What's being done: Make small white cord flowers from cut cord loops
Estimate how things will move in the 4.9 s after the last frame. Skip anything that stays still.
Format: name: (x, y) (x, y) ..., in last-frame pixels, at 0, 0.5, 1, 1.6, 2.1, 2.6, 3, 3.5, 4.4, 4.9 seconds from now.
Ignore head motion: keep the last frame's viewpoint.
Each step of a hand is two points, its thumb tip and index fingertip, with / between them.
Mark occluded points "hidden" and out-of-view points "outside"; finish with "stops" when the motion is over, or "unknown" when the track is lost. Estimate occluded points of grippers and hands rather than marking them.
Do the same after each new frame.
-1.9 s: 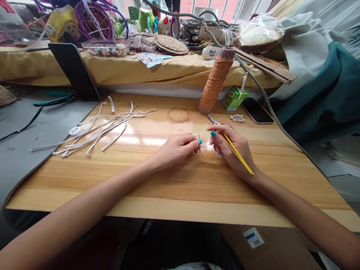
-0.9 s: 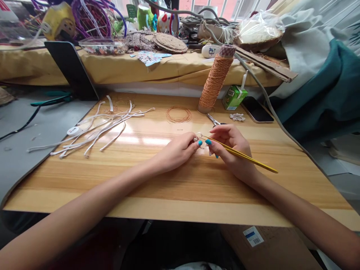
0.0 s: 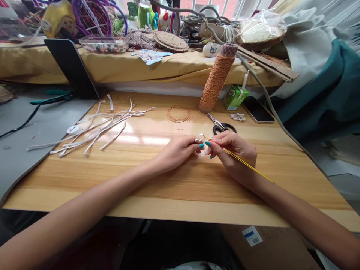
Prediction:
yellow tweezers: (238, 159) (231, 163) (231, 166) (226, 166) (224, 166) (229, 157) (233, 155) (232, 157) (235, 150) (235, 153)
left hand: (199, 145)/(202, 152) (200, 146)/(200, 154) (199, 146)/(201, 152) (196, 146)/(198, 154) (197, 145)/(200, 152) (202, 139)/(198, 150) (198, 134)/(193, 147) (195, 131)/(194, 130) (199, 140)/(203, 137) (198, 140)/(200, 139)
right hand: (209, 146)/(212, 149) (205, 149)/(209, 157) (205, 150)/(210, 159) (202, 149)/(207, 159) (202, 151)/(205, 157) (202, 143)/(195, 135) (204, 140)/(200, 142) (205, 141)/(201, 143) (204, 140)/(202, 146) (205, 142)/(201, 147)

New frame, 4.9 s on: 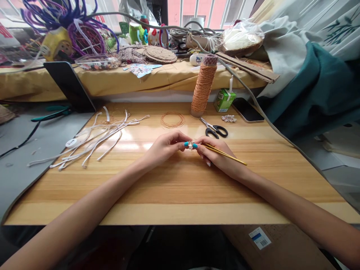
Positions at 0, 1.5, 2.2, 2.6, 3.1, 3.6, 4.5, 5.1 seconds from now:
yellow tweezers: (224, 154) (221, 163) (223, 154) (222, 156) (222, 155) (220, 152) (221, 160) (222, 154)
left hand: (188, 144)/(191, 143) (187, 150)/(188, 148) (187, 150)/(185, 147) (185, 149)/(181, 152) (182, 147)/(186, 147) (182, 145)/(185, 146) (186, 148)/(189, 150) (184, 142)/(188, 144)

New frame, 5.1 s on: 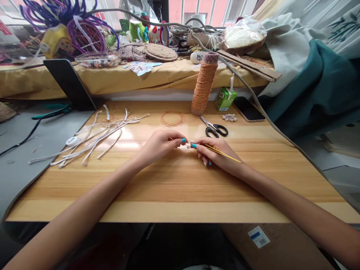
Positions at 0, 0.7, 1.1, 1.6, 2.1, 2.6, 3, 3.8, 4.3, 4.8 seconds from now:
yellow tweezers: (222, 153) (226, 151) (226, 151) (225, 152) (223, 157) (221, 163) (219, 155) (219, 154) (218, 150) (231, 141)
left hand: (184, 141)/(187, 143) (185, 143)/(191, 144) (186, 145)/(191, 145) (186, 145)/(188, 144) (185, 145)/(187, 145) (186, 145)/(187, 145) (188, 142)/(189, 142) (185, 142)/(192, 142) (184, 141)/(187, 139) (178, 136)/(183, 134)
right hand: (195, 146)/(193, 152) (197, 146)/(193, 149) (197, 146)/(192, 150) (198, 146)/(190, 146) (198, 147)/(190, 146) (196, 147)/(188, 147) (195, 145)/(189, 147) (195, 144)/(190, 145) (194, 142)/(191, 144) (203, 132)/(195, 140)

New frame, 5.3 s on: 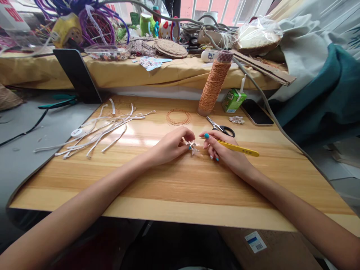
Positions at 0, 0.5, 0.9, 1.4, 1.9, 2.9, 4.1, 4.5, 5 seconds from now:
yellow tweezers: (231, 146) (225, 157) (222, 160) (227, 152) (232, 140) (226, 160) (226, 154) (228, 155) (216, 161)
left hand: (189, 145)/(193, 142) (191, 143)/(194, 145) (192, 145)/(194, 146) (190, 141)/(196, 143) (190, 144)/(195, 145) (196, 138)/(192, 146) (195, 142)/(194, 146) stops
right hand: (206, 137)/(199, 137) (201, 149)/(197, 151) (198, 151)/(194, 152) (199, 146)/(197, 148) (206, 137)/(203, 138) (199, 148)/(195, 148) (198, 150)/(194, 154) (203, 143)/(198, 142) (201, 148)/(195, 144)

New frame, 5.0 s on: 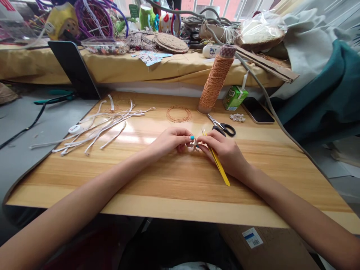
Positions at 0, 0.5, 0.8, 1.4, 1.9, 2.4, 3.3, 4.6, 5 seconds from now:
yellow tweezers: (217, 159) (216, 164) (226, 156) (226, 152) (226, 151) (225, 150) (240, 140) (229, 146) (228, 149)
small white cord flower: (194, 145) (193, 145) (192, 143) (193, 144) (193, 145) (194, 140) (190, 150) (197, 154) (197, 154)
left hand: (194, 138)/(194, 143) (194, 138)/(193, 144) (192, 137)/(193, 142) (193, 138)/(193, 143) (194, 138)/(195, 141) (194, 135)/(194, 137) (190, 134)/(190, 136) (188, 148)/(195, 152) (190, 148)/(193, 154)
right hand: (202, 146)/(195, 141) (201, 148)/(192, 146) (204, 141)/(198, 137) (200, 141)/(195, 144) (199, 142)/(194, 145) (198, 145)/(192, 144) (217, 124)/(201, 133) (203, 143)/(202, 140) (205, 146)/(205, 144)

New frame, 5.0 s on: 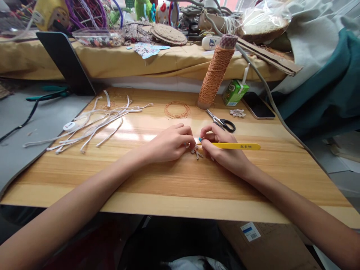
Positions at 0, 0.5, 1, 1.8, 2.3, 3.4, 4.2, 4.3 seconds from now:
yellow tweezers: (228, 146) (239, 158) (240, 152) (237, 150) (239, 160) (228, 157) (224, 160) (224, 161)
small white cord flower: (196, 151) (200, 135) (196, 133) (196, 136) stops
left hand: (188, 144)/(192, 151) (205, 141)/(205, 138) (199, 137)/(200, 139) (200, 140)/(198, 141) (200, 141)/(197, 142) (195, 142)/(194, 143) (195, 140)/(196, 139) (195, 139)/(196, 138)
right hand: (204, 142)/(204, 140) (211, 138)/(214, 133) (207, 140)/(213, 133) (205, 138)/(209, 135) (208, 139)/(212, 136) (201, 145)/(202, 150) stops

